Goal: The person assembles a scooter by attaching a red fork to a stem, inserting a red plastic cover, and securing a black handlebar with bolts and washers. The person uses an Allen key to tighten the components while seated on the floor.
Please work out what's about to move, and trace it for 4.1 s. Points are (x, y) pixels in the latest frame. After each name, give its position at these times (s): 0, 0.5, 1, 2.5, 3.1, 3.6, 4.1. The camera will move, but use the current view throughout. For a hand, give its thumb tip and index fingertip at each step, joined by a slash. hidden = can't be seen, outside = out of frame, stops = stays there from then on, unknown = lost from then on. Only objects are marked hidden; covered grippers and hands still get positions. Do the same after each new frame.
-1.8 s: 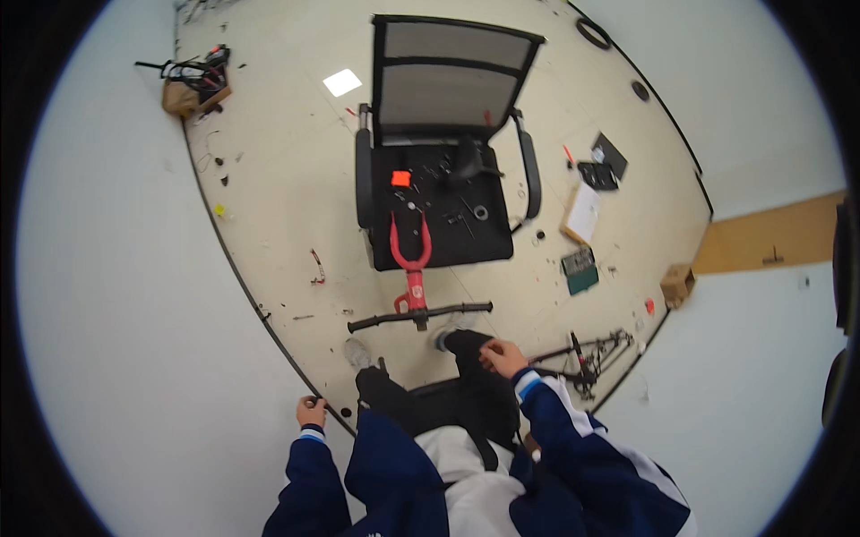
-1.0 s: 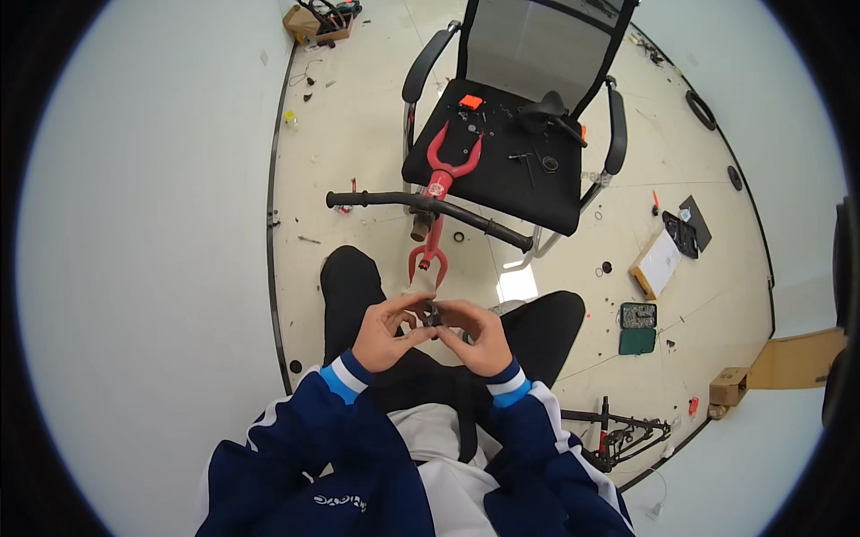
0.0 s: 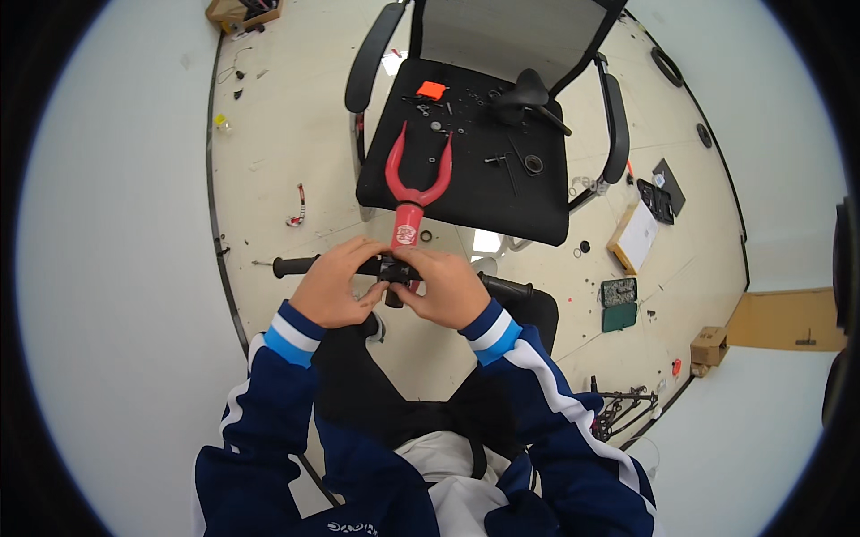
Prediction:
black stem clamp plate: (395, 271) (395, 276) (395, 272) (406, 286) (411, 286) (405, 272) (406, 269)
small bolt: hidden hidden hidden hidden (447, 130) (425, 249) (416, 252)
left hand: (382, 285)/(390, 249) (379, 295)/(385, 259) (385, 293)/(393, 259) (400, 305)/(412, 268) (403, 306)/(415, 266) (405, 288)/(412, 255) (407, 287)/(415, 254)
right hand: (398, 286)/(399, 257) (403, 292)/(401, 262) (408, 287)/(406, 258) (491, 157)/(491, 153) (450, 132)/(451, 129) (439, 250)/(433, 241) (428, 258)/(423, 251)

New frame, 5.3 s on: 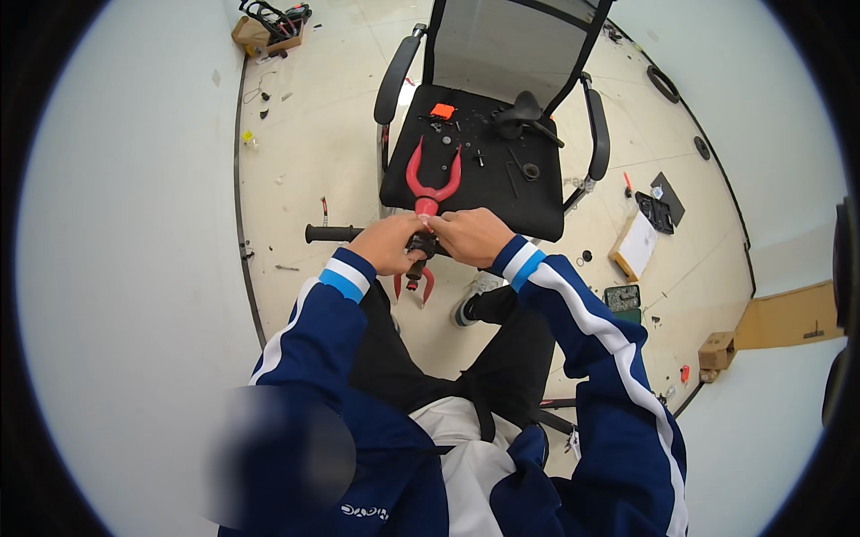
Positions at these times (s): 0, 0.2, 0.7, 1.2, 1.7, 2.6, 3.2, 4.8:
left hand: (419, 255)/(425, 232) (421, 257)/(428, 232) (429, 242)/(427, 235) (434, 254)/(430, 245) (421, 233)/(418, 234) (414, 256)/(418, 229) (431, 275)/(429, 260) (404, 241)/(399, 230)
right hand: (433, 234)/(438, 227) (434, 229)/(445, 231) (481, 165)/(489, 169) (459, 156)/(464, 150) (458, 214)/(456, 209) (421, 250)/(442, 250) (434, 136)/(439, 136) (412, 226)/(416, 223)

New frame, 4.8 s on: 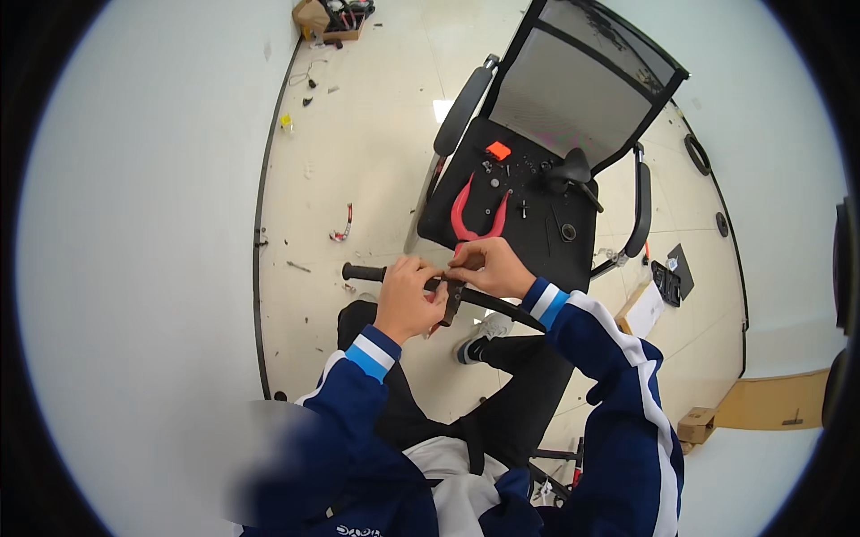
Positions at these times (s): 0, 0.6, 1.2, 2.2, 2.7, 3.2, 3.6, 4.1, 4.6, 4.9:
black handlebar: (447, 287) (434, 288) (436, 284) (456, 293) (457, 292) (459, 293) (457, 295) (459, 304) (455, 294) (460, 306)
black stem clamp plate: hidden (427, 286) (427, 280) (443, 291) (452, 297) (457, 297) (459, 300) (462, 305) (455, 296) (461, 307)
left hand: (441, 287)/(439, 274) (419, 302)/(425, 280) (425, 296)/(430, 272) (451, 309)/(463, 269) (451, 313)/(446, 294) (455, 306)/(452, 297) (474, 293)/(474, 288) (451, 301)/(450, 288) (450, 279)/(445, 280) (451, 301)/(451, 292)
right hand: (453, 272)/(456, 270) (438, 274)/(437, 266) (450, 274)/(439, 267) (467, 286)/(470, 277) (474, 290)/(474, 280) (471, 283)/(477, 276) (513, 196)/(518, 200) (502, 176)/(505, 175) (530, 202)/(530, 199) (509, 189)/(511, 186)

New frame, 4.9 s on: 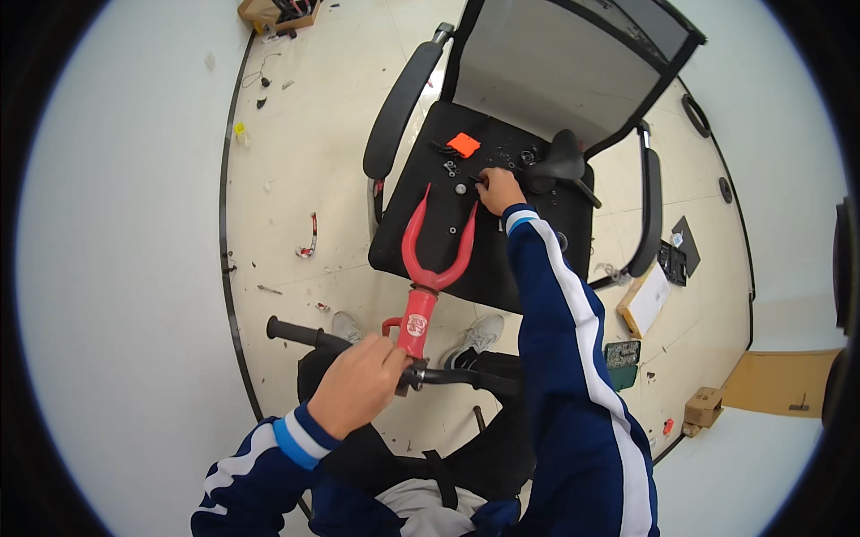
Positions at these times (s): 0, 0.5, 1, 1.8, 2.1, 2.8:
black handlebar: (413, 373) (407, 361) (380, 326) (409, 351) (426, 349) (426, 347)
black stem clamp plate: (414, 375) (391, 349) (372, 328) (401, 349) (420, 355) hidden
red bike frame with fork: (422, 303) (422, 303) (420, 293) (438, 308) (450, 308) (429, 304)
small bolt: (474, 179) (504, 201) (491, 316) (528, 340) (538, 340) (536, 344)
left hand: (401, 367)/(400, 358) (383, 351)/(392, 343) (366, 317)/(359, 309) (395, 334)/(396, 326) (429, 368)/(428, 333) (413, 366)/(424, 338)
right hand: (481, 184)/(484, 179) (507, 207)/(511, 202) (502, 324)/(504, 318) (527, 349)/(532, 341) (539, 346)/(540, 342) (534, 354)/(536, 349)

